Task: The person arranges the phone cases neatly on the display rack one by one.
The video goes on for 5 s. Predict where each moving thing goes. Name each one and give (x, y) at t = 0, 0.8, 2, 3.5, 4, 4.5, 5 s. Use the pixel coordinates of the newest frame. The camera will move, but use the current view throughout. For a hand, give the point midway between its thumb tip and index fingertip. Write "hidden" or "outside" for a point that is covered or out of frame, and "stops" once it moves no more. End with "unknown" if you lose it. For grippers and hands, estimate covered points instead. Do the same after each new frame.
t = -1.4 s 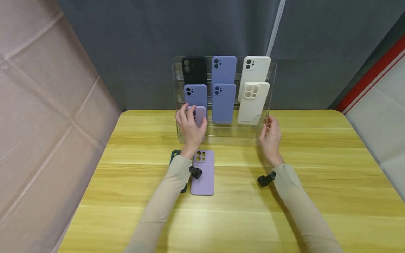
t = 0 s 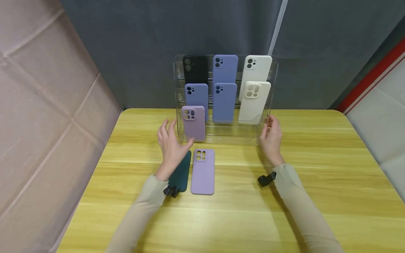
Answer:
dark green phone case: (179, 170) (179, 170) (178, 170) (201, 149) (217, 135) (225, 121) (226, 116)
left hand: (183, 130) (183, 151) (187, 157) (208, 134) (223, 120) (231, 107) (233, 103)

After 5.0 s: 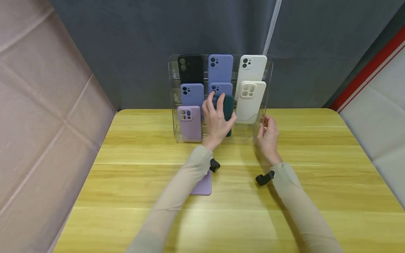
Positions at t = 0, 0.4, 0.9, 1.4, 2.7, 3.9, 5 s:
dark green phone case: (222, 116) (222, 117) (221, 120) (220, 122) stops
left hand: (229, 102) (229, 105) (228, 108) (227, 111) (227, 115) (206, 142) (206, 157)

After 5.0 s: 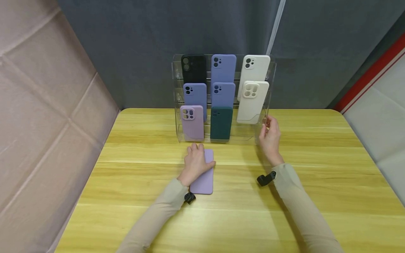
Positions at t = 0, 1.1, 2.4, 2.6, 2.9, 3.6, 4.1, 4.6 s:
light purple phone case: (202, 171) (205, 169) (228, 140) (235, 135) (244, 128) (250, 115) (252, 119) (251, 123)
left hand: (208, 157) (213, 154) (236, 122) (242, 118) (251, 110) (256, 99) (258, 105) (258, 110)

